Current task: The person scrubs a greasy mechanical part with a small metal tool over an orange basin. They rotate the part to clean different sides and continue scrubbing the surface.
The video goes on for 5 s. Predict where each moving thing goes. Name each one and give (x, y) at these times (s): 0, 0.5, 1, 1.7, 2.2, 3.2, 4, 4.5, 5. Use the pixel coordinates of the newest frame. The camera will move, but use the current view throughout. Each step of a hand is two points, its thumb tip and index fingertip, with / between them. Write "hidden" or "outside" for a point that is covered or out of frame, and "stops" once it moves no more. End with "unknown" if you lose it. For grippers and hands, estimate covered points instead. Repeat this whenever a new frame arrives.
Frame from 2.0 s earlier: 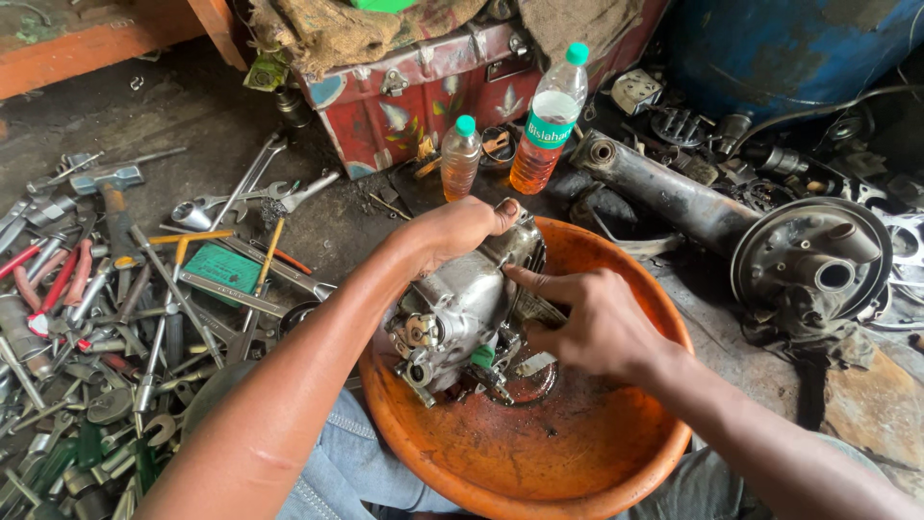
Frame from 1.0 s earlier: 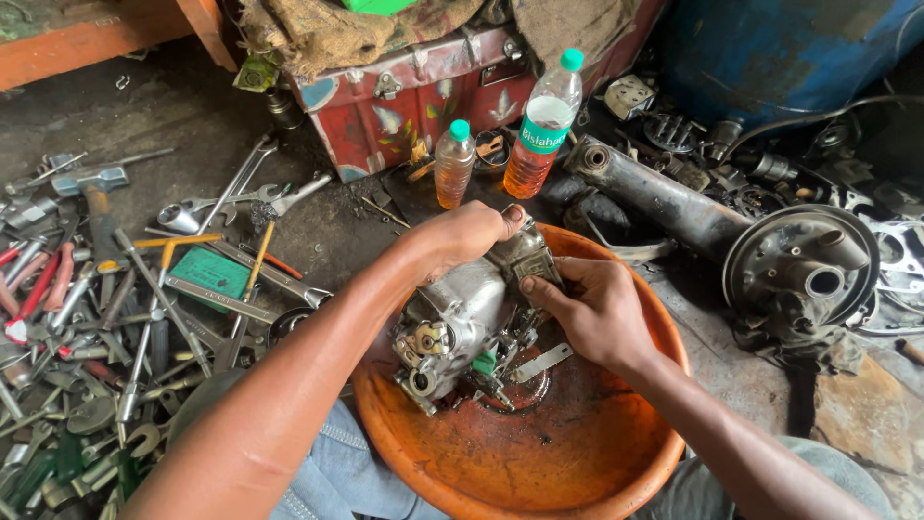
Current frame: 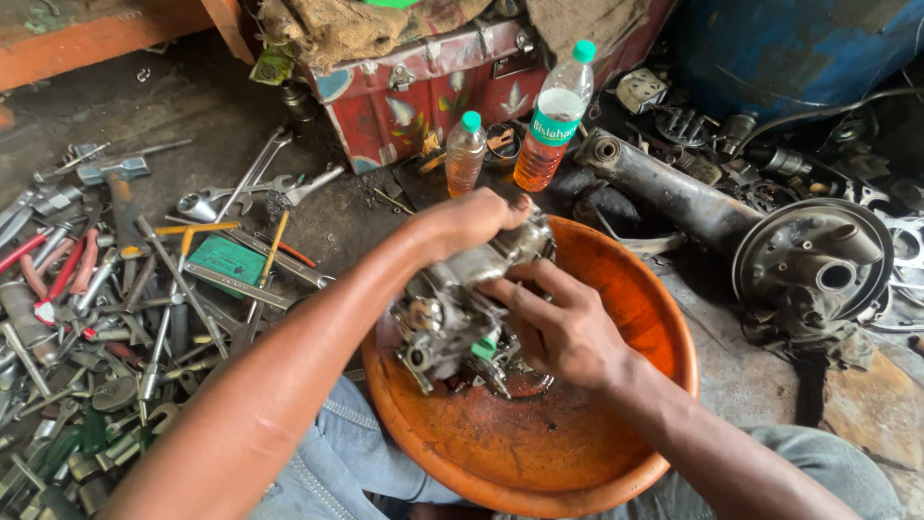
greasy metal engine cylinder head: (462, 306) (473, 298) (492, 311) (534, 302) (508, 320) (507, 292) (513, 297) stops
small dark oily rag: (523, 303) (565, 298) (595, 291) hidden hidden hidden hidden hidden hidden
small thin metal scraper: hidden hidden hidden hidden hidden (564, 228) (554, 191) stops
left hand: (531, 209)/(522, 235) (546, 205)/(502, 236) (540, 310)/(536, 253) (548, 329)/(518, 283) (507, 337)/(500, 291) (563, 283)/(538, 232) (560, 292)/(554, 246) (550, 290)/(546, 258) (560, 281)/(552, 236)
right hand: (519, 314)/(485, 288) (571, 301)/(565, 281) (591, 295)/(593, 289) (562, 303)/(557, 276) (565, 292)/(557, 274) (561, 236)/(555, 228) (564, 216)/(559, 200) (565, 224)/(558, 213) (570, 237)/(561, 224)

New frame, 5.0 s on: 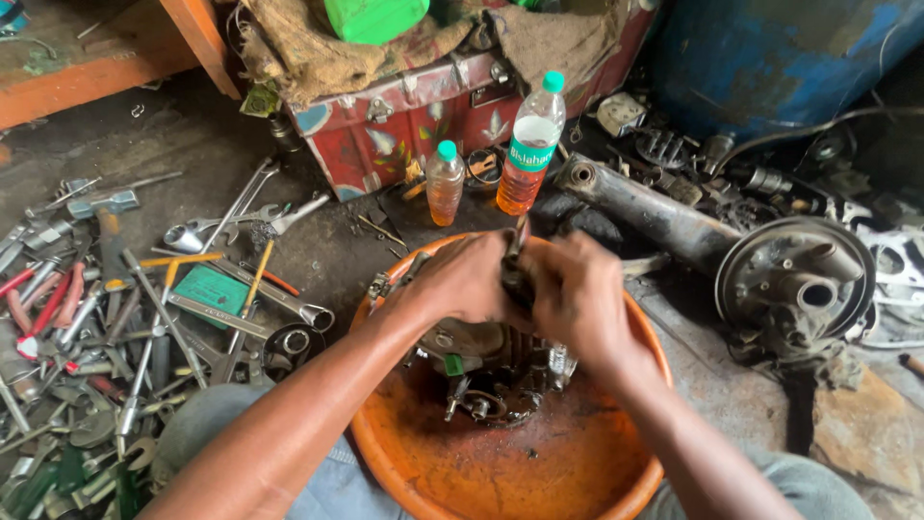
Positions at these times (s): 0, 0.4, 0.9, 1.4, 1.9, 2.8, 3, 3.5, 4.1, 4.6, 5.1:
greasy metal engine cylinder head: (485, 335) (487, 334) (488, 334) (478, 327) (479, 338) (481, 344) (484, 353) (495, 357) (499, 361) (494, 357) (490, 356)
small thin metal scraper: (521, 234) (522, 243) (528, 228) (514, 272) (512, 256) (525, 268) (519, 285) (538, 283) (561, 281) (598, 272) (568, 256)
left hand: (530, 316)/(523, 269) (534, 320)/(536, 270) (512, 311)/(532, 276) (496, 290)/(501, 255) (521, 318)/(528, 262) (522, 322)/(507, 254) (529, 325)/(502, 273) (539, 321)/(516, 291) (549, 323)/(522, 281) (539, 322)/(515, 286) (531, 317)/(504, 257)
right hand: (538, 272)/(528, 259) (542, 270)/(529, 252) (541, 265)/(533, 258) (537, 313)/(514, 279) (529, 300)/(506, 263) (580, 291)/(540, 271) (569, 287)/(535, 278) (564, 277)/(540, 287) (575, 270)/(551, 271) (607, 272)/(567, 253) (557, 293)/(541, 267)

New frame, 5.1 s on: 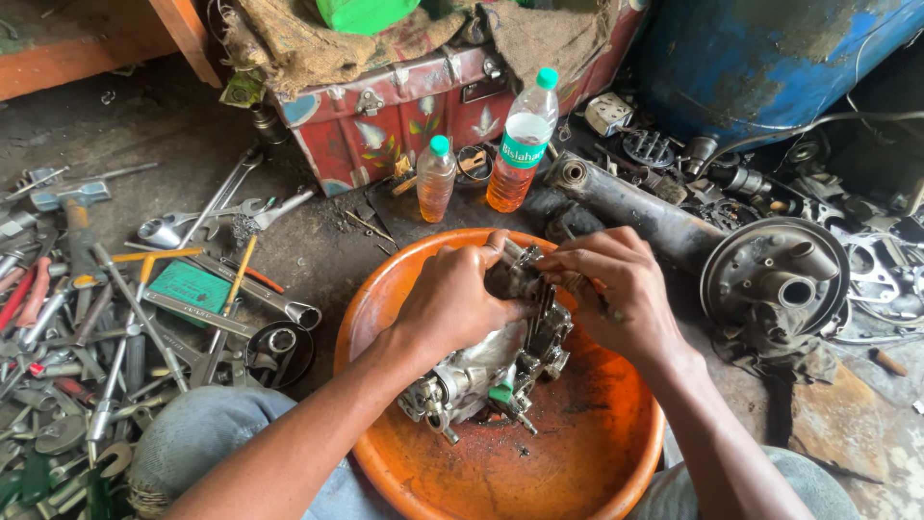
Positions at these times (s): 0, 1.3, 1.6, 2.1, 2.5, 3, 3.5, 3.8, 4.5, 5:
small thin metal scraper: (570, 248) (559, 241) (566, 257) (549, 261) (556, 260) (565, 259) (565, 256) (567, 251) (569, 246) (589, 258)
left hand: (531, 308)/(504, 248) (539, 314)/(534, 281) (550, 317)/(526, 262) (543, 312)/(518, 284) (534, 305)/(526, 282) (543, 311)/(523, 264) (536, 313)/(512, 270) (536, 309)/(514, 276) (509, 306)/(500, 265) (498, 311)/(513, 251)
right hand: (558, 285)/(544, 258) (576, 285)/(540, 274) (586, 280)/(554, 269) (577, 286)/(547, 272) (572, 291)/(532, 271) (586, 273)/(555, 266) (581, 288)/(550, 270) (581, 285)/(549, 270) (562, 303)/(535, 282) (579, 267)/(571, 265)

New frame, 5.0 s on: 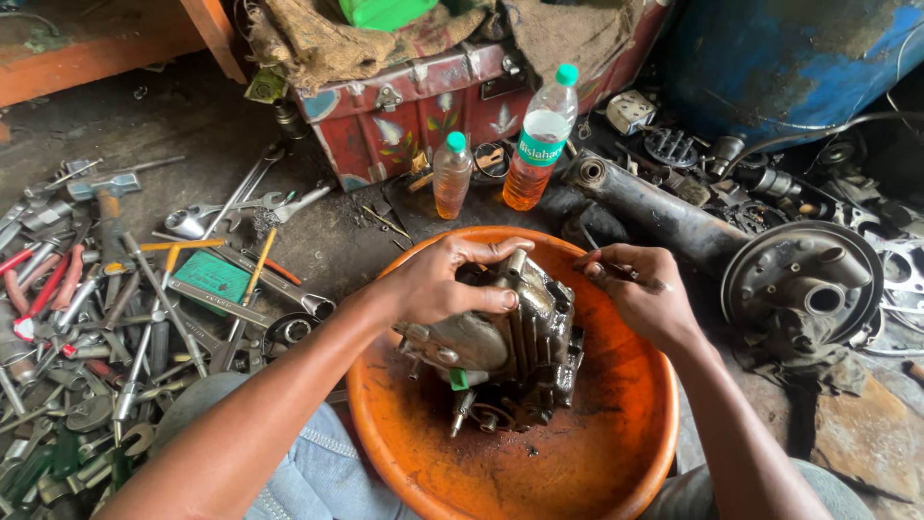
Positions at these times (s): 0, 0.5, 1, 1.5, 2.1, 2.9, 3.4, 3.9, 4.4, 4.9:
small thin metal scraper: (601, 260) (595, 267) (595, 261) (544, 291) (530, 276) (531, 258) (528, 255) (533, 253) (530, 251) hidden
left hand: (506, 313)/(523, 252) (522, 287)/(527, 275) (544, 296)/(498, 242) (517, 315)/(490, 242) (514, 309)/(478, 228) (536, 305)/(513, 253) (539, 300)/(521, 253) (553, 313)/(532, 243) stops
right hand: (590, 269)/(581, 266) (580, 274)/(571, 264) (579, 268)/(572, 248) (546, 299)/(529, 278) (548, 280)/(524, 267) (545, 269)/(535, 252) (540, 261)/(534, 248) (539, 253)/(544, 257) (539, 243)/(538, 248) (550, 253)/(550, 241)

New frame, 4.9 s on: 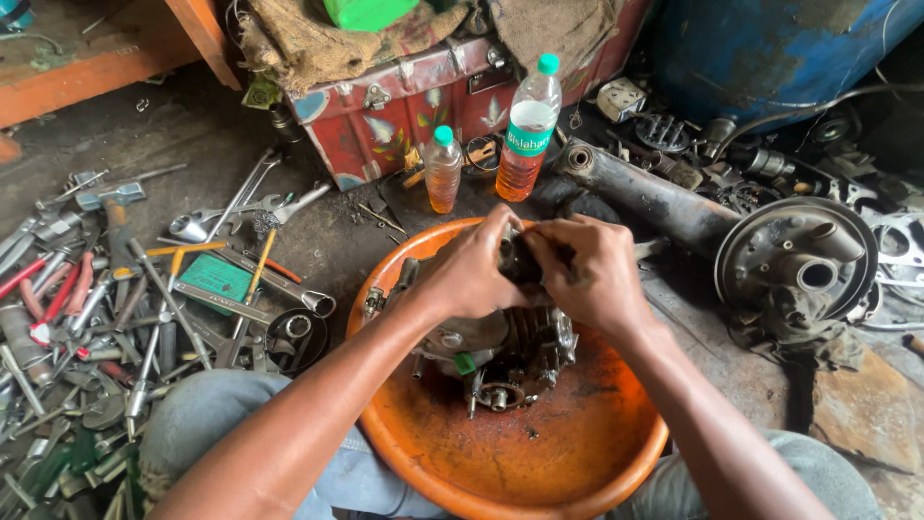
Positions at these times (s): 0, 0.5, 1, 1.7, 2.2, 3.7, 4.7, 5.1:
small thin metal scraper: hidden hidden hidden (566, 244) (567, 240) (541, 270) (519, 271) (519, 246)
left hand: (542, 298)/(520, 230) (552, 313)/(525, 229) (546, 308)/(529, 234) (523, 293)/(504, 236) (528, 316)/(511, 214) (520, 210)/(516, 237) (484, 171)/(472, 228) (498, 180)/(480, 236)
right hand: (533, 240)/(533, 228) (540, 238)/(540, 222) (535, 244)/(535, 228) (546, 260)/(543, 246) (548, 272)/(542, 261) (539, 268)/(556, 281) (513, 282)/(516, 272) (521, 272)/(516, 264)

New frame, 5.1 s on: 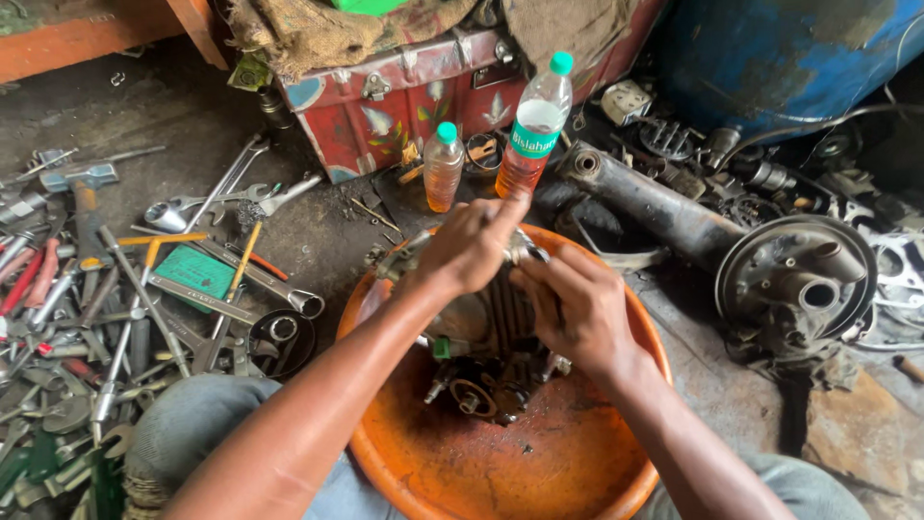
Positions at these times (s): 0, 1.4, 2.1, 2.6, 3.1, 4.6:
small thin metal scraper: (530, 256) (560, 241) (562, 244) (576, 246) (539, 249) (521, 237)
left hand: (511, 185)/(487, 242) (535, 197)/(527, 250) (547, 201)/(536, 251) (529, 195)/(526, 251) (520, 195)/(515, 246) (510, 219)/(524, 239)
right hand: (530, 283)/(525, 274) (555, 247)/(551, 240) (564, 248)/(565, 249) (564, 258)/(561, 268) (555, 243)/(550, 253) (532, 250)/(528, 231)

